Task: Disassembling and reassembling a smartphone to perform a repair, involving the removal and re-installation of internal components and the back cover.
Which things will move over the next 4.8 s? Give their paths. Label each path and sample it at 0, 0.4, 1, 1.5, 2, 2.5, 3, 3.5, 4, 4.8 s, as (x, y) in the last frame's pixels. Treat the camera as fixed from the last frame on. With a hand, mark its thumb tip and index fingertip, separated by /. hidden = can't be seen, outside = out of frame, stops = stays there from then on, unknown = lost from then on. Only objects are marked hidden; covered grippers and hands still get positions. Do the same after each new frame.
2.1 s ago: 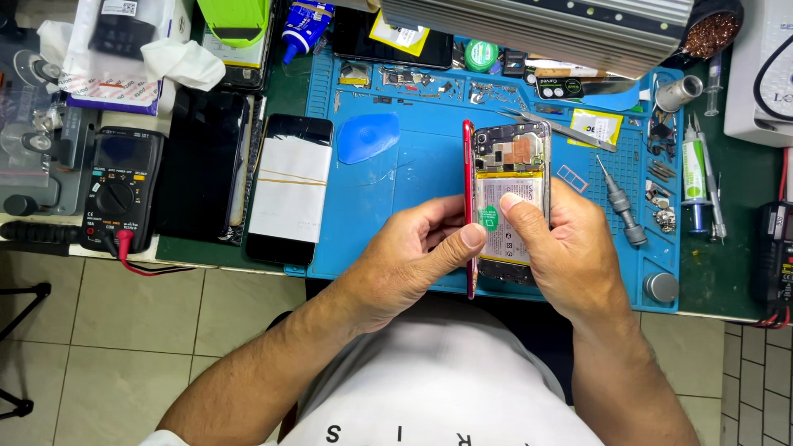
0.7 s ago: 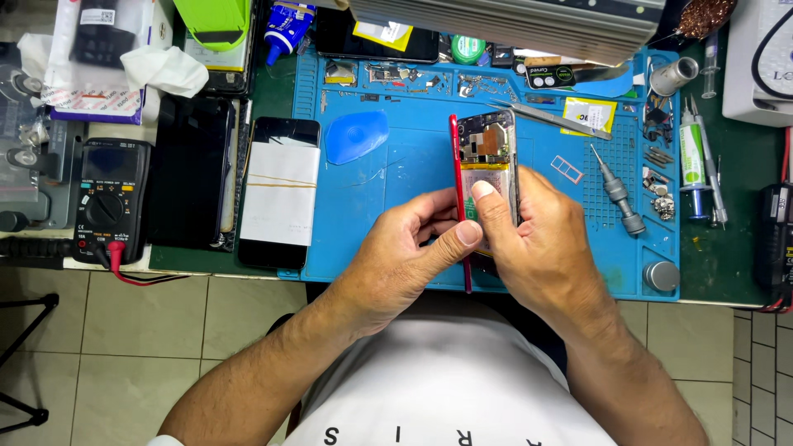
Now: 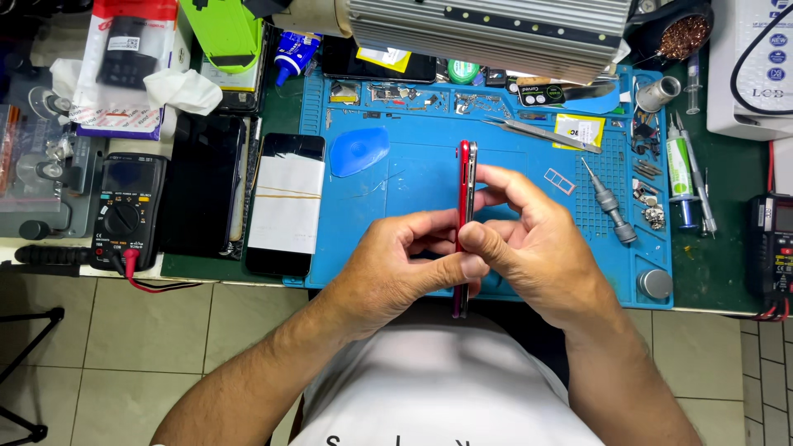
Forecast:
smartphone body with black screen: (472, 223) (476, 252) (489, 215) (459, 229) (462, 228) (444, 233) (428, 233) (440, 227) (498, 172) (414, 207)
red phone back cover: (462, 223) (463, 246) (484, 192) (459, 219) (465, 223) (444, 228) (428, 229) (440, 223) (464, 155) (414, 201)
left hand: (480, 264)/(490, 204) (467, 285)/(485, 288) (428, 238)/(451, 215) (399, 230)/(427, 219) (449, 226)/(466, 209) (397, 235)/(415, 233) (387, 242)/(400, 229) (398, 245)/(400, 218) (439, 236)/(451, 215) (376, 203)/(379, 191)
right hand: (469, 233)/(469, 172) (516, 202)/(473, 189) (555, 190)/(537, 179) (497, 221)/(490, 206) (482, 227)/(468, 217) (484, 230)/(469, 227) (485, 228)/(470, 223) (500, 222)/(493, 205) (534, 173)/(543, 219) (455, 220)/(447, 199)

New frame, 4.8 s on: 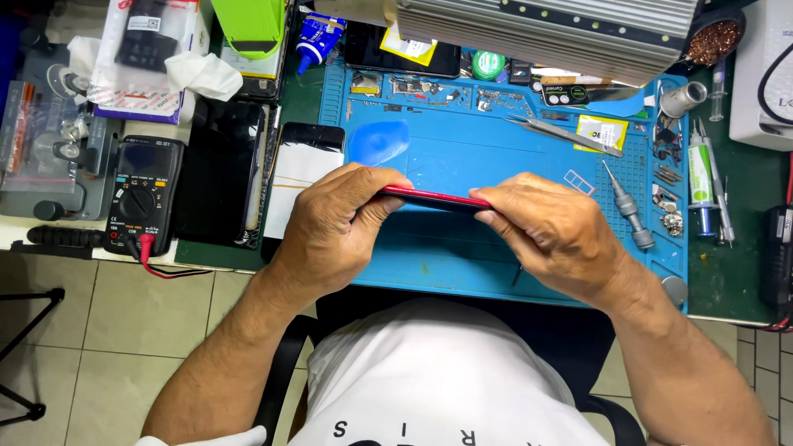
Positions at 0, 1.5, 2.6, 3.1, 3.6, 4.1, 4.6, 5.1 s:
smartphone body with black screen: (440, 203) (454, 209) (487, 213) (496, 225) (475, 221) (462, 224) (454, 220) (447, 219)
red phone back cover: (440, 197) (454, 206) (492, 207) (501, 222) (478, 218) (463, 219) (454, 216) (447, 214)
left hand: (402, 197)/(406, 185) (416, 208)/(425, 201) (461, 203)/(469, 214) (478, 218)/(490, 218) (473, 223)/(483, 214) (406, 218)/(415, 204) (444, 232)/(453, 189) (435, 220)/(453, 204)
right hand: (480, 218)/(474, 197) (494, 216)/(479, 197) (506, 218)/(491, 198) (513, 240)/(491, 217) (501, 246)/(482, 218) (515, 238)/(506, 218) (479, 228)/(476, 209) (462, 222)/(455, 207)

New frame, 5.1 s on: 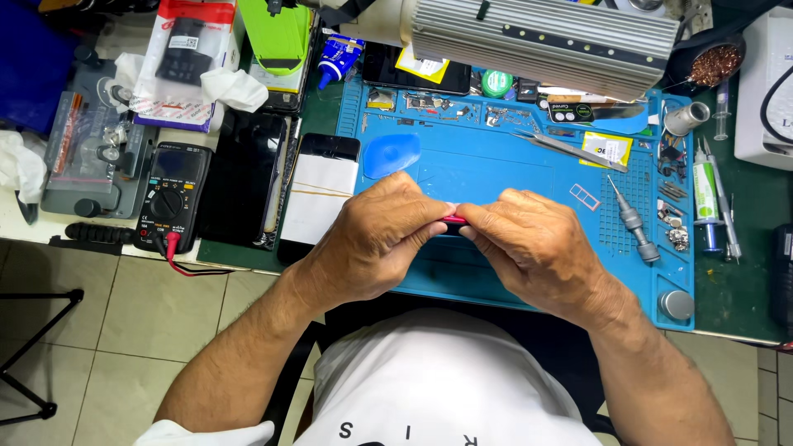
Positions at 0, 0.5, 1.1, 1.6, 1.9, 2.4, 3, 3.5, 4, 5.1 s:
smartphone body with black screen: (452, 224) (431, 225) (428, 230) (422, 231) (420, 233) (425, 233) (424, 233) (428, 241) (432, 226) (450, 222)
red phone back cover: (452, 219) (431, 216) (428, 223) (418, 223) (419, 226) (423, 227) (421, 226) (428, 234) (432, 201) (470, 193)
left hand: (441, 225)/(459, 210) (416, 222)/(419, 215) (407, 220)/(421, 225) (412, 226)/(412, 222) (411, 227)/(417, 220) (412, 230)/(418, 221) (409, 229)/(411, 228) (414, 240)/(416, 232) (408, 205)/(411, 194) (444, 174)/(463, 156)
right hand: (467, 228)/(460, 214) (438, 220)/(445, 216) (437, 223)/(434, 223) (430, 224)/(433, 219) (430, 227)/(428, 221) (464, 226)/(440, 234) (449, 227)/(440, 224) (437, 240)/(444, 218) (432, 228)/(448, 203) (458, 219)/(461, 202)

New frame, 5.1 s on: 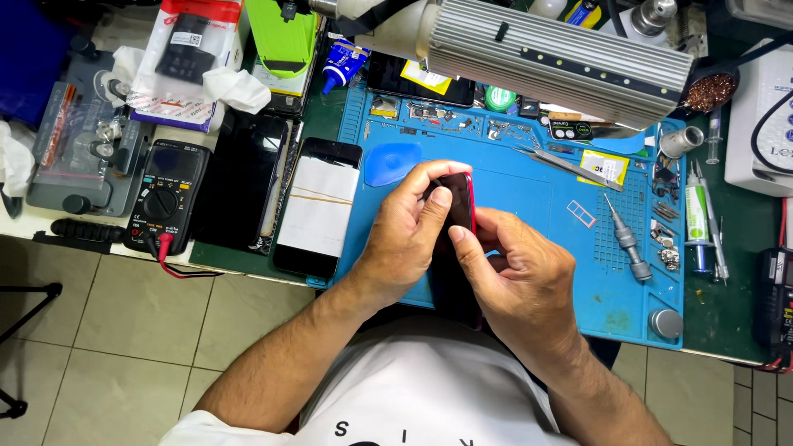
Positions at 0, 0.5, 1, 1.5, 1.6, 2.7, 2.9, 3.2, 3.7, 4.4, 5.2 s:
smartphone body with black screen: (451, 235) (464, 236) (473, 248) (489, 235) (495, 239) (445, 229) (448, 229) (445, 232) (440, 229) (452, 212) (523, 211)
red phone back cover: (472, 208) (500, 198) (515, 202) (492, 202) (498, 211) (448, 220) (451, 220) (450, 220) (443, 218) (445, 196) (530, 213)
left hand: (447, 188)/(466, 171) (445, 208)/(460, 187) (445, 222)/(458, 225) (468, 229)/(482, 226) (470, 236)/(486, 232) (435, 218)/(439, 211) (438, 217)/(440, 216) (432, 212)/(445, 213) (435, 218)/(435, 212) (437, 219)/(414, 170) (471, 232)/(500, 204)
right hand: (459, 233)/(463, 216) (495, 214)/(489, 202) (515, 215)/(500, 236) (539, 221)/(536, 203) (541, 221)/(542, 203) (453, 228)/(457, 219) (458, 226)/(462, 223) (456, 222)/(457, 223) (452, 219)/(451, 217) (462, 209)/(457, 194) (581, 223)/(594, 215)

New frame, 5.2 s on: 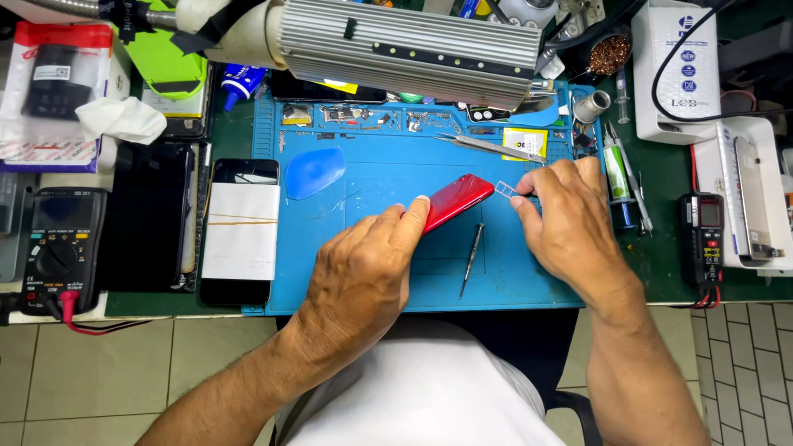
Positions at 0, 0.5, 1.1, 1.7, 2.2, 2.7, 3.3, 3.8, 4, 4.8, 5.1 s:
smartphone body with black screen: (444, 202) (433, 214) (426, 219) (425, 217) (418, 218) (424, 200) (424, 216) stops
red phone back cover: (451, 203) (438, 217) (430, 219) (428, 218) (420, 219) (468, 176) (462, 195) (417, 144) stops
SIM card tray: (507, 190) (487, 196) hidden hidden hidden hidden hidden hidden hidden hidden hidden
left hand: (398, 231)/(420, 199) (372, 235)/(395, 240) (367, 241)/(389, 243) (365, 242)/(386, 244) (378, 234)/(386, 241) (414, 215)/(429, 182) (379, 207)/(440, 190) (376, 204)/(436, 197) stops
right hand: (513, 201)/(523, 191) (507, 200)/(493, 191) (489, 194)/(462, 198) (462, 217)/(452, 195) (465, 227)/(446, 205) (447, 224)/(476, 181) (447, 232)/(470, 211) (445, 226)/(465, 206) stops

